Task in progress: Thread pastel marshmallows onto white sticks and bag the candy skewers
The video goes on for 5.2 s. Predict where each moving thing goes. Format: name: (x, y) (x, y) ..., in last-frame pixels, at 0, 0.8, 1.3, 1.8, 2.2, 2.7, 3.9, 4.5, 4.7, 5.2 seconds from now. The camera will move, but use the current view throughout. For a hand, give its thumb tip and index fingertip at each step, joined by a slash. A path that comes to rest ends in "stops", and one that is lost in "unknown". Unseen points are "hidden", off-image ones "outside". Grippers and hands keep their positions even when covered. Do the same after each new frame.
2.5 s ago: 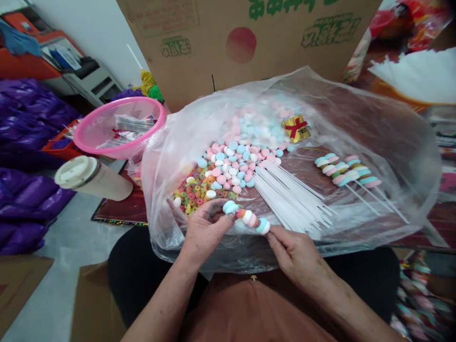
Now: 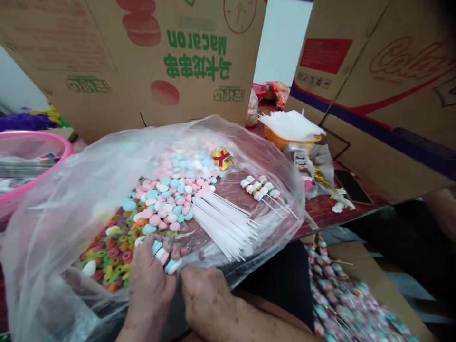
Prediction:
blue, pink and white marshmallow skewer: (167, 260) (276, 187) (276, 187) (276, 187) (276, 187) (291, 179) (261, 188) (274, 187) stops
pair of blue marshmallows: (157, 248) hidden hidden hidden hidden (278, 169) (250, 175) (264, 178) stops
pink and white marshmallow pair: hidden hidden hidden hidden hidden hidden hidden (133, 265) (133, 265) (123, 267)
left hand: (162, 234)/(160, 242) (141, 246)/(139, 244) (133, 256)/(133, 247) (143, 257)/(145, 250) (172, 244)/(172, 233) (231, 267)/(234, 267) (163, 230)/(158, 223) (146, 281)/(149, 280) (138, 291)/(145, 286) (128, 266)/(126, 266)
right hand: (189, 294)/(184, 289) (232, 209)/(232, 210) (229, 208)/(228, 214) (246, 208)/(242, 208) (288, 192)/(286, 194) (301, 190)/(298, 194) (268, 204)/(268, 204) (241, 267)/(237, 272) (230, 240)/(225, 239) (213, 228)/(218, 230)

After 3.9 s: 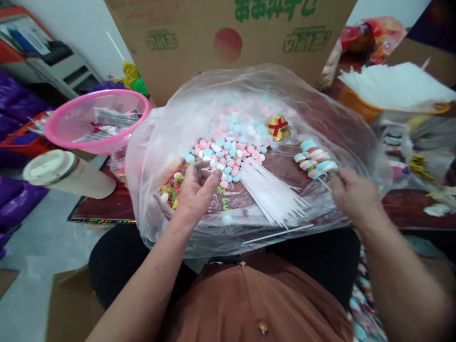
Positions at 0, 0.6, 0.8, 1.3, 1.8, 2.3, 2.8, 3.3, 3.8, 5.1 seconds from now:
blue, pink and white marshmallow skewer: (321, 161) (340, 163) stops
white stick skewer with pastel marshmallows and green ring: hidden hidden hidden (257, 181) (223, 187) (213, 191) (235, 205) (220, 201) (223, 210) (247, 197)
pair of blue marshmallows: (309, 145) (329, 150) stops
pink and white marshmallow pair: hidden (193, 200) (193, 200) (187, 199) (194, 195) (206, 196) (215, 198) (202, 197) (206, 200) (246, 197)
left hand: (226, 174)/(218, 170) (204, 213)/(205, 214) (198, 218)/(202, 217) (191, 199)/(189, 199) (198, 195)/(196, 194) (210, 195)/(210, 192) (217, 207)/(219, 191) (206, 199)/(202, 194) (207, 206)/(206, 195) (207, 195)/(208, 194)
right hand: (328, 179)/(325, 180) (286, 227)/(280, 230) (276, 203)/(269, 202) (260, 190)/(263, 193) (222, 190)/(220, 190) (211, 195)/(203, 192) (216, 191)/(220, 192) (224, 212)/(213, 196) (238, 222)/(228, 211) (250, 204)/(249, 210)

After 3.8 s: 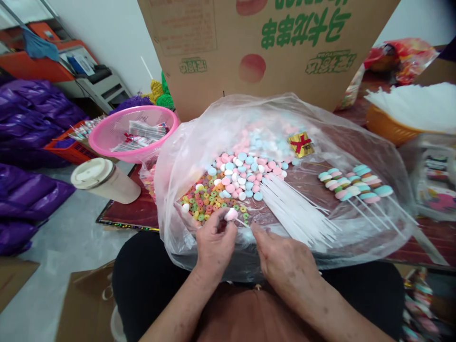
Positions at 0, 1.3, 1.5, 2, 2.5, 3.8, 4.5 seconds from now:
white stick skewer with pastel marshmallows and green ring: (248, 227) (271, 214) (282, 203) (264, 228) (270, 219) (267, 212) (265, 193)
pink and white marshmallow pair: (231, 215) (269, 214) (281, 202) (264, 228) (270, 219) (268, 213) (265, 193)
green candy ring: hidden hidden hidden (240, 210) (264, 215) (264, 208) (263, 187)
yellow candy ring: hidden hidden hidden hidden hidden (260, 202) (261, 185)
left hand: (232, 221)/(231, 210) (229, 208)/(229, 208) (234, 207)/(235, 204) (241, 213)/(239, 207) (241, 208)/(243, 200) (251, 202)/(251, 198) (255, 206)/(256, 194)
right hand: (264, 242)/(252, 227) (275, 222)/(272, 228) (285, 209)/(283, 217) (276, 235)/(273, 244) (275, 228)/(268, 232) (276, 220)/(266, 219) (260, 203)/(264, 208)

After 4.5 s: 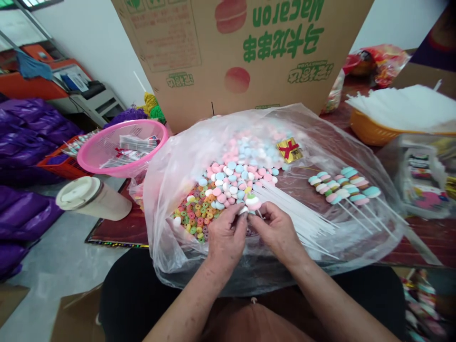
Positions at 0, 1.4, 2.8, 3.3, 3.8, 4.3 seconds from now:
white stick skewer with pastel marshmallows and green ring: (254, 203) (264, 228) (248, 245) (261, 232) (253, 235) (253, 239)
pink and white marshmallow pair: (254, 203) (265, 229) (251, 247) (264, 235) (257, 238) (255, 242)
green candy ring: (252, 198) (258, 222) (244, 241) (259, 229) (251, 233) (251, 236)
yellow candy ring: (249, 195) (253, 217) hidden hidden hidden hidden
blue and white marshmallow pair: (244, 211) (231, 214) (240, 236) (254, 224) (245, 228) (246, 231)
orange candy ring: hidden hidden hidden hidden (231, 219) (237, 225)
left hand: (245, 217)/(245, 205) (236, 216)/(231, 208) (239, 217)/(244, 228) (223, 220)/(226, 222) (236, 218)/(234, 220) (240, 223)/(232, 213)
right hand: (249, 214)/(254, 219) (268, 237)/(267, 250) (258, 257)/(251, 265) (271, 240)/(267, 251) (267, 248)/(261, 253) (268, 249)/(261, 257)

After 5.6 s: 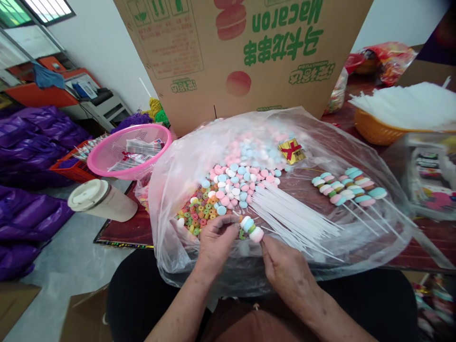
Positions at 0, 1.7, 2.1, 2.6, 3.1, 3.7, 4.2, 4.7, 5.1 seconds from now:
white stick skewer with pastel marshmallows and green ring: (254, 232) (255, 189) (258, 200) (253, 204) (256, 238) (250, 238) (239, 231) (333, 185) (344, 190)
pink and white marshmallow pair: (256, 235) (259, 191) (258, 203) (254, 207) (262, 242) (256, 243) (240, 239) (335, 192) hidden
green candy ring: (252, 229) (257, 185) (257, 196) (252, 200) (255, 235) (249, 236) (235, 233) hidden hidden
blue and white marshmallow pair: (247, 224) (256, 180) (255, 189) (250, 193) (248, 229) (244, 231) (230, 228) (323, 182) hidden
orange candy ring: (241, 219) hidden (252, 181) (248, 185) (239, 223) (237, 226) hidden hidden hidden
pair of blue marshmallows: hidden (250, 205) (250, 221) (242, 220) (230, 216) (232, 220) (223, 218) (314, 174) hidden
left hand: (238, 223)/(237, 219) (224, 213)/(220, 207) (231, 211)/(226, 206) (249, 227)/(244, 213) (235, 221)/(230, 211) (232, 223)/(231, 217) (226, 207)/(231, 213) (226, 204)/(221, 200) (241, 207)/(245, 204)
right hand: (267, 246)/(259, 251) (253, 201)/(259, 207) (254, 215)/(256, 222) (253, 215)/(256, 228) (276, 253)/(264, 253) (267, 252)/(258, 256) (255, 259)/(244, 250) (338, 209)/(326, 211) (296, 209)/(296, 214)

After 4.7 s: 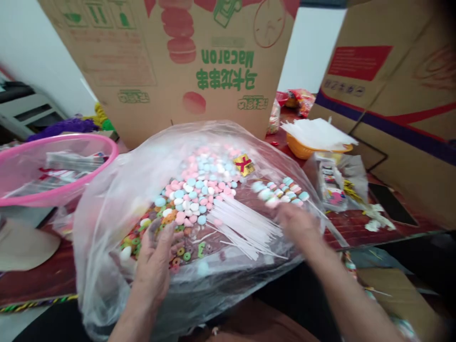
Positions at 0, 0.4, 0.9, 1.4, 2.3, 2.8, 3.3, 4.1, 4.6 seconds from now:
white stick skewer with blue and white marshmallows: hidden hidden (219, 209) (183, 239) (203, 259) (203, 267) (215, 264) (212, 258) (214, 258)
blue and white marshmallow pair: hidden hidden (178, 227) (171, 242) (172, 249) (181, 258) (215, 264) (212, 258) (214, 258)
left hand: (176, 227)/(172, 223) (197, 227)/(201, 223) (180, 231)/(180, 224) (164, 239)/(167, 235) (176, 251)/(177, 240) (181, 267)/(185, 250) (173, 248)/(176, 246) (176, 247)/(179, 245) (178, 246)/(177, 245)
right hand: (276, 216)/(269, 218) (247, 220)/(248, 224) (219, 208)/(216, 208) (174, 242)/(178, 250) (223, 270)/(206, 257) (222, 278)/(208, 272) (224, 264)/(224, 274) (220, 263)/(217, 271) (221, 264)/(219, 273)

